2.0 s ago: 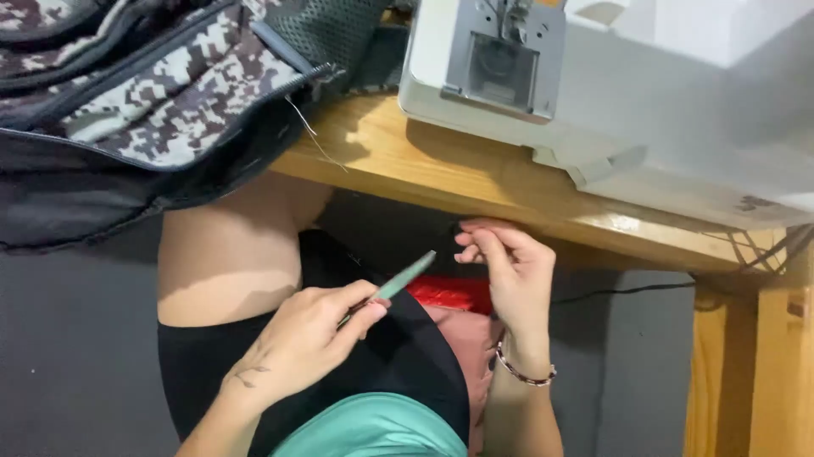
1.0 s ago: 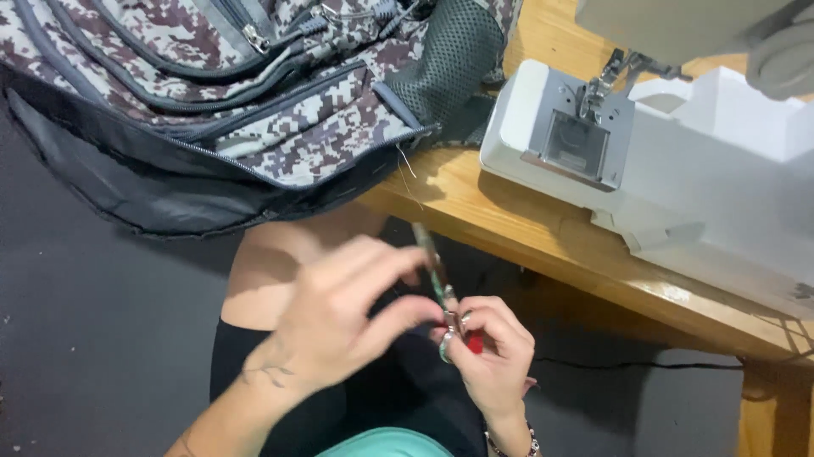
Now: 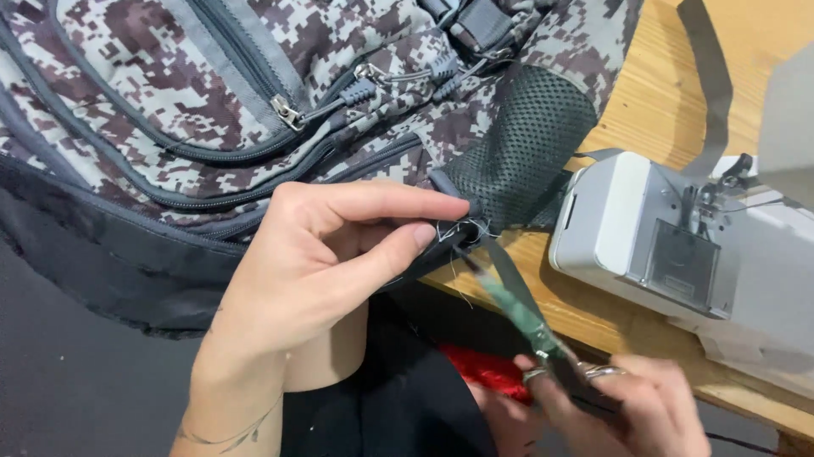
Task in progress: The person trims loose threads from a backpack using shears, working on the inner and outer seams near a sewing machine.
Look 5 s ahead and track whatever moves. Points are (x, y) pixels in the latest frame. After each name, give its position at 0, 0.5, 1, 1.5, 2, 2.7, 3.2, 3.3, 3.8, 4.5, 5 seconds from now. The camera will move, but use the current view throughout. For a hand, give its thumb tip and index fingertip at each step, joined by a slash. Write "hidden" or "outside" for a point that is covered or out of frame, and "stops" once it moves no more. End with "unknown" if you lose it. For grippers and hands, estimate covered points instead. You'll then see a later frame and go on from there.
metal shears: (542, 340) (563, 319) (556, 316) (548, 302) (557, 310) (550, 299) (544, 295) (540, 294) (565, 294) (528, 336) (525, 329)
camouflage backpack: (293, 133) (300, 136) (292, 133) (292, 133) (294, 134) (291, 127) (293, 130) (292, 131) (292, 128) (278, 122) (282, 121)
left hand: (428, 228)/(460, 206) (420, 231)/(454, 205) (425, 236)/(455, 209) (426, 234)/(455, 204) (425, 233)/(454, 203) (422, 229)/(453, 199) (431, 232)/(457, 189) (430, 226)/(441, 154) (429, 229)/(406, 208) (432, 214)/(438, 232) (449, 272)/(425, 233)
right hand: (535, 368)/(581, 387) (556, 359)/(629, 367) (550, 356)/(618, 367) (543, 330)/(611, 355) (550, 344)/(621, 359) (545, 333)/(617, 352) (537, 317)/(603, 348) (539, 314)/(595, 342) (573, 310)/(594, 350) (489, 367)/(525, 387) (486, 365)/(526, 386)

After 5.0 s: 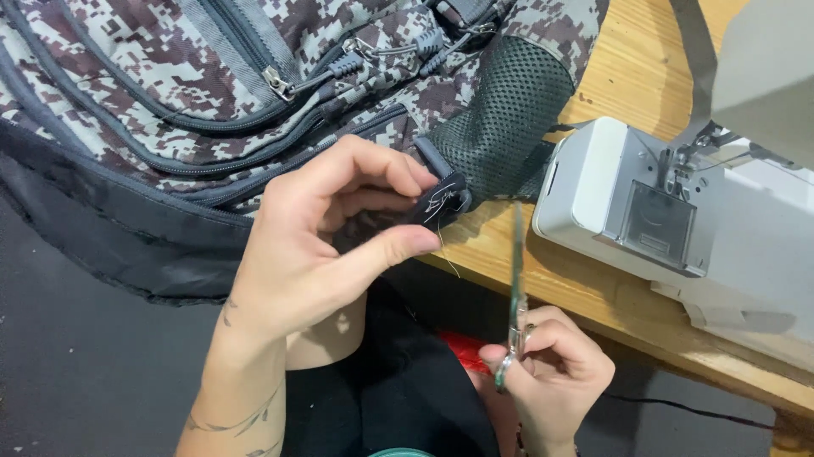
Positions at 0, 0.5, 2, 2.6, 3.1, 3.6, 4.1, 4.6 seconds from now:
metal shears: (518, 305) (547, 314) (508, 300) (519, 301) (492, 303) (488, 289) (489, 285) (555, 297)
left hand: (436, 235)/(412, 198) (423, 206)/(429, 197) (438, 219)/(449, 205) (447, 203)/(446, 207) (397, 186)/(404, 211) (399, 187)/(402, 212) (395, 188)/(399, 213) (495, 331)/(493, 326)
right hand: (480, 340)/(519, 359) (532, 333)/(569, 363) (511, 325)/(549, 346) (514, 319)/(552, 352) (494, 327)/(536, 350) (504, 316)/(528, 337) (503, 306)/(525, 340) (521, 335)/(543, 353)

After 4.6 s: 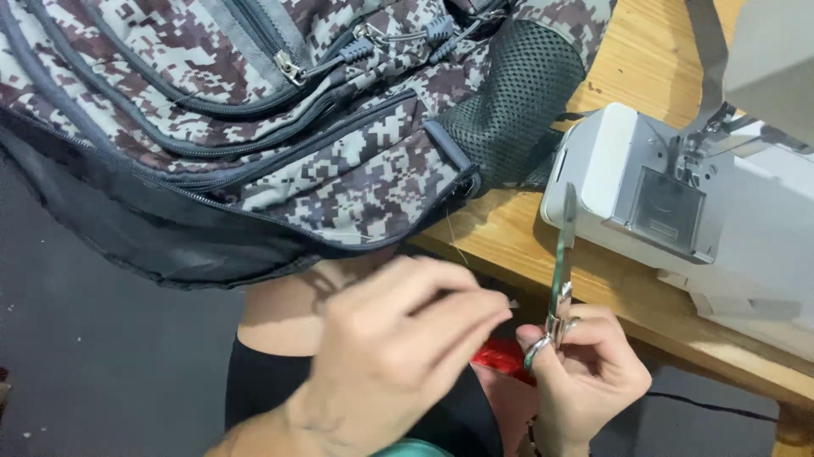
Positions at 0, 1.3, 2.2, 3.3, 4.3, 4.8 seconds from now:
metal shears: (560, 282) (580, 236) stops
left hand: (502, 306)/(500, 302) (430, 238)/(444, 237) (403, 207)/(398, 222) (445, 190)/(436, 200) (432, 209)/(430, 195) (420, 191)/(418, 196)
right hand: (525, 319)/(547, 337) (463, 231)/(505, 250) (462, 229)/(509, 253) (470, 227)/(519, 238) (457, 221)/(518, 240) (460, 222)/(520, 242)

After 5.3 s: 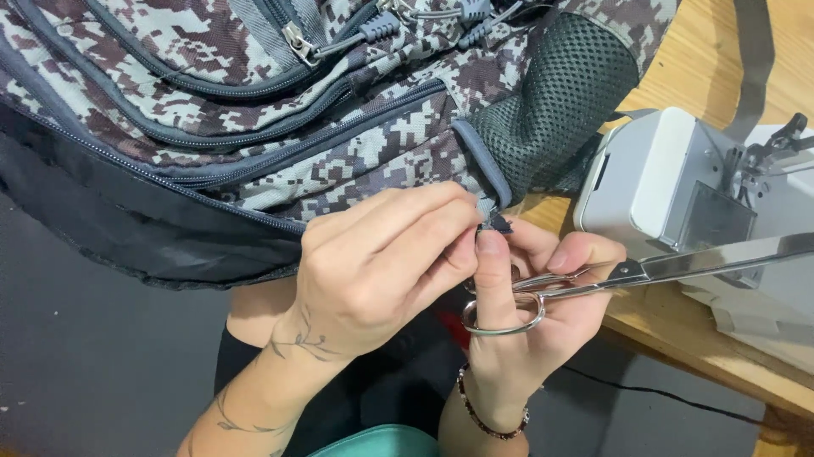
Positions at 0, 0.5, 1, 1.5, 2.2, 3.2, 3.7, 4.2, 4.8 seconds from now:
metal shears: (627, 272) (627, 273) (626, 277) (625, 275) (629, 283) (543, 323) (625, 293) (597, 228) (601, 234)
camouflage backpack: (300, 77) (304, 79) (303, 79) (303, 82) (300, 78) (307, 85) (289, 73) (290, 54) (280, 48)
left hand: (478, 229)/(468, 215) (472, 224)/(476, 214) (480, 228)/(470, 214) (470, 220)/(472, 228) (471, 242)/(484, 207) (448, 199)/(475, 179) (459, 203)/(479, 179) (449, 214)/(477, 187) (437, 202)/(466, 180)
right hand: (490, 239)/(553, 265) (491, 239)/(550, 264) (492, 240)/(550, 268) (494, 240)/(549, 265) (503, 246)/(564, 279) (520, 430)/(473, 336) (487, 243)/(543, 228) (489, 203)/(499, 208) (503, 206)/(506, 213)

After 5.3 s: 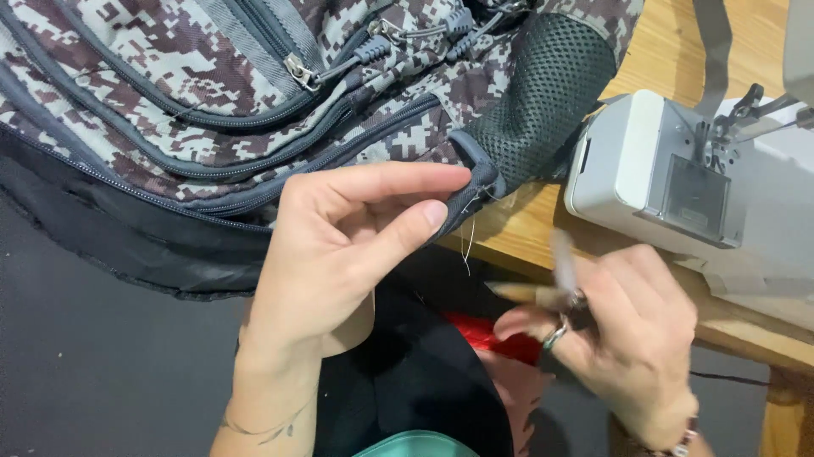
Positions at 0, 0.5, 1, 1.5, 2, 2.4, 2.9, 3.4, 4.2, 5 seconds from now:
metal shears: (566, 298) (542, 256) (540, 252) (540, 252) (550, 255) (540, 251) (526, 255) (532, 250) (565, 227) (565, 238)
left hand: (444, 211)/(456, 174) (449, 214)/(449, 156) (448, 210)/(440, 128) (447, 208)/(437, 125) (443, 206)/(430, 120) (437, 207)/(395, 154) (442, 213)/(412, 146) (440, 208)/(409, 144) (457, 227)/(422, 229) (448, 220)/(393, 243)
right hand: (497, 321)/(552, 242) (501, 289)/(558, 244) (502, 271)/(555, 238) (504, 269)/(557, 242) (518, 268)/(556, 241) (488, 304)/(555, 267) (478, 283)/(556, 257) (489, 267)/(563, 260) (475, 219)/(489, 210) (464, 226)/(491, 215)

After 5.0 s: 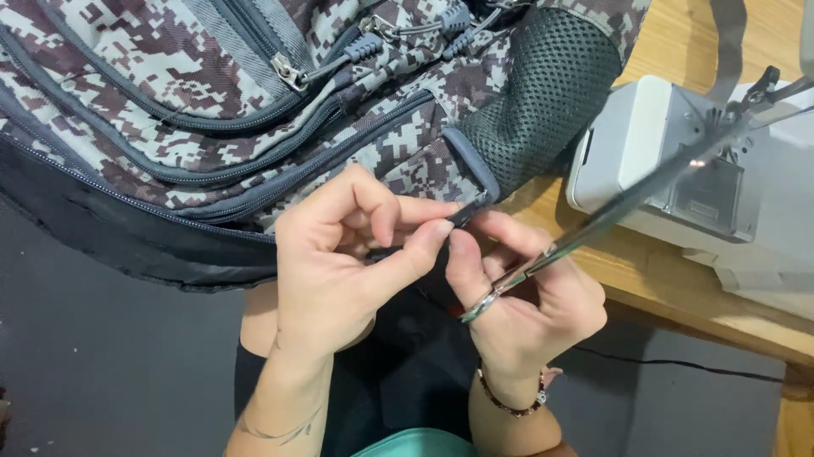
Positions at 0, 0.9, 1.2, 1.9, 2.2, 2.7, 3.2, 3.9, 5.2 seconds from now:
metal shears: (566, 244) (564, 248) (555, 236) (535, 234) (545, 233) (556, 241) (555, 229) (560, 237) (558, 270)
left hand: (441, 225)/(382, 250) (445, 229)/(384, 239) (450, 237)/(379, 253) (442, 227)/(374, 250) (450, 237)/(381, 261) (442, 223)/(378, 248) (449, 220)/(423, 213) (458, 222)/(399, 221) (466, 220)/(389, 237)
right hand: (460, 230)/(488, 218) (458, 229)/(481, 225) (470, 227)/(483, 229) (454, 240)/(480, 231) (467, 235)/(484, 233) (477, 240)/(485, 244) (475, 218)/(493, 215) (484, 218)/(492, 219) (478, 221)/(486, 227)

